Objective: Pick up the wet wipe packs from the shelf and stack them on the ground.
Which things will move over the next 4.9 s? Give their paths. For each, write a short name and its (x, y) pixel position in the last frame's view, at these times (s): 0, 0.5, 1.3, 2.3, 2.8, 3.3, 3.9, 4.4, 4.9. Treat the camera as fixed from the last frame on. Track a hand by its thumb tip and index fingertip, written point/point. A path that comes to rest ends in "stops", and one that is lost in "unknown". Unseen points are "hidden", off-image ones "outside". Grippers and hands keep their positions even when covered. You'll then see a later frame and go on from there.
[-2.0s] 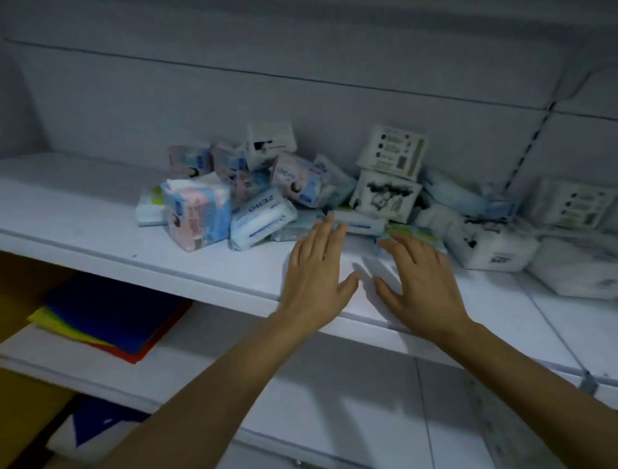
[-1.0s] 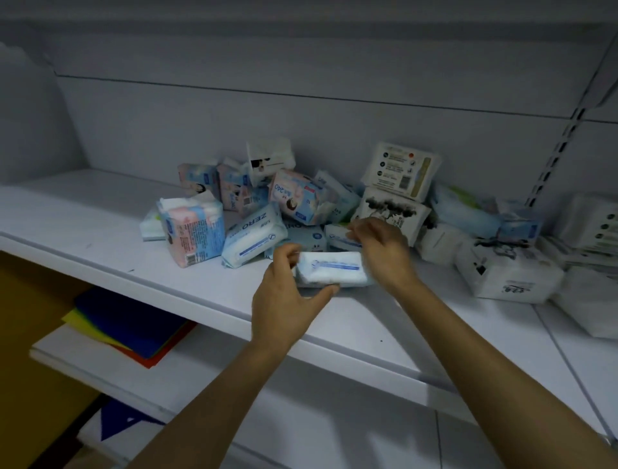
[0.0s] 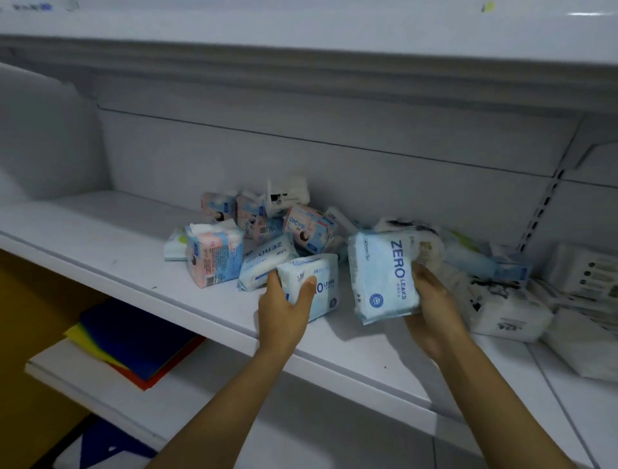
light blue ZERO wipe pack: (312, 284) (237, 299) (221, 273) outside outside outside outside hidden hidden
light blue ZERO wipe pack: (384, 276) (269, 329) (258, 307) outside outside outside outside hidden hidden
left hand: (310, 276)/(295, 271) (270, 306)/(258, 281) (241, 292)/(234, 262) outside outside outside outside outside (237, 383)/(221, 318)
right hand: (403, 267)/(389, 264) (290, 291)/(285, 305) (251, 312)/(277, 259) outside outside outside outside outside (274, 382)/(295, 330)

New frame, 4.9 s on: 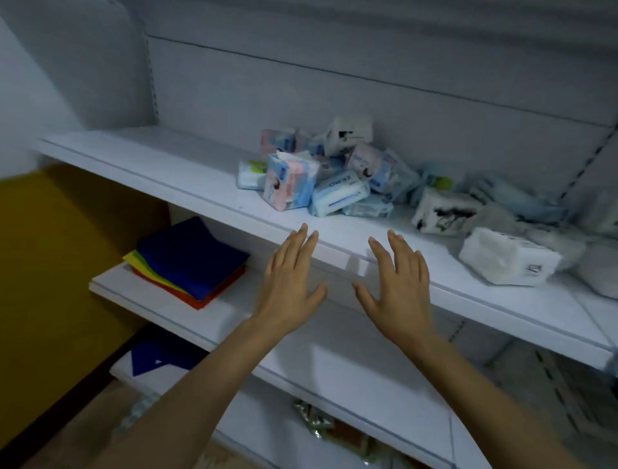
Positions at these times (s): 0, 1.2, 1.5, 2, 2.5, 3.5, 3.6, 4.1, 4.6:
light blue ZERO wipe pack: (340, 193) (350, 181) (350, 180) (390, 231) (308, 364) outside outside outside outside
blue wipe pack with green circles: (369, 206) (370, 190) (386, 190) (430, 230) (366, 345) outside outside outside outside
left hand: (325, 282)/(314, 229) (351, 194)/(347, 171) (355, 191)/(350, 165) (387, 231)/(367, 207) (327, 348)/(300, 330) outside outside outside outside
right hand: (358, 281)/(374, 243) (372, 192)/(365, 189) (404, 176)/(399, 190) (384, 247)/(407, 220) (310, 407)/(330, 333) outside outside outside outside

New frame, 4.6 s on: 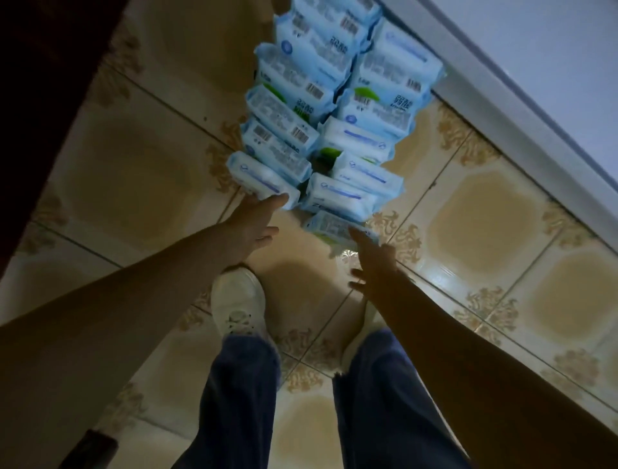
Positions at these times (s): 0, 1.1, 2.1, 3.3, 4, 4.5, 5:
left hand: (288, 196)/(270, 194) (294, 203)/(270, 177) unknown
right hand: (346, 229)/(362, 241) (420, 192)/(416, 201) unknown

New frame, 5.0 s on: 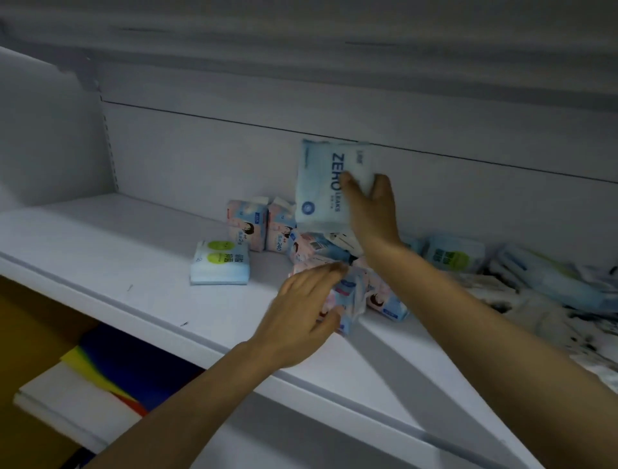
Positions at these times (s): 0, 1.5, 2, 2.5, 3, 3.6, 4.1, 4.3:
light blue ZERO wipe pack: (333, 187) (314, 365) outside outside outside outside outside outside
blue wipe pack with green circles: (220, 262) (239, 400) outside outside outside outside outside outside
left hand: (338, 305)/(344, 275) outside/(213, 388) unknown
right hand: (346, 173)/(357, 177) (301, 382)/(303, 389) unknown

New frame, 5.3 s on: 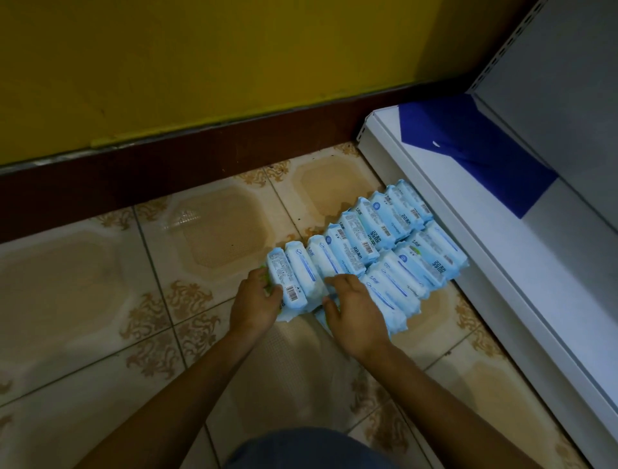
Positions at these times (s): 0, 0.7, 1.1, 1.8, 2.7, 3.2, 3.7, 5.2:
blue wipe pack with green circles: (326, 317) (357, 313) stops
left hand: (280, 285)/(268, 270) (296, 319)/(274, 247) unknown
right hand: (326, 294)/(325, 272) (374, 328)/(392, 257) unknown

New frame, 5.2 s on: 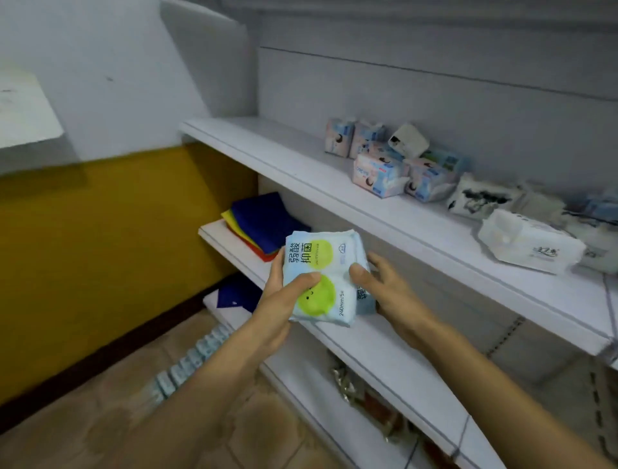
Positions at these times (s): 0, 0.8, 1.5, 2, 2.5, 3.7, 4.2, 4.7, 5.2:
light blue ZERO wipe pack: (365, 290) (113, 301) (180, 407) (182, 396) (146, 343) hidden hidden hidden hidden
blue wipe pack with green circles: (322, 276) (96, 319) (162, 415) (170, 409) (138, 348) hidden hidden hidden hidden
small white tissue pack: (408, 140) (408, 140) (408, 140) (408, 140) (408, 140) (408, 140) (408, 140) (410, 130) (397, 121)
left hand: (320, 276)/(304, 247) (106, 311)/(105, 308) (166, 405)/(164, 412) (178, 407)/(169, 411) (138, 344)/(130, 321) (352, 215)/(367, 168) (417, 206)/(425, 177) (440, 166)/(434, 149) (429, 154)/(397, 120)
right hand: (340, 266)/(345, 256) (104, 310)/(114, 302) (179, 409)/(179, 407) (187, 400)/(187, 397) (146, 337)/(153, 318) (360, 237)/(382, 205) (471, 221)/(503, 207) (457, 156)/(461, 156) (431, 161)/(449, 154)

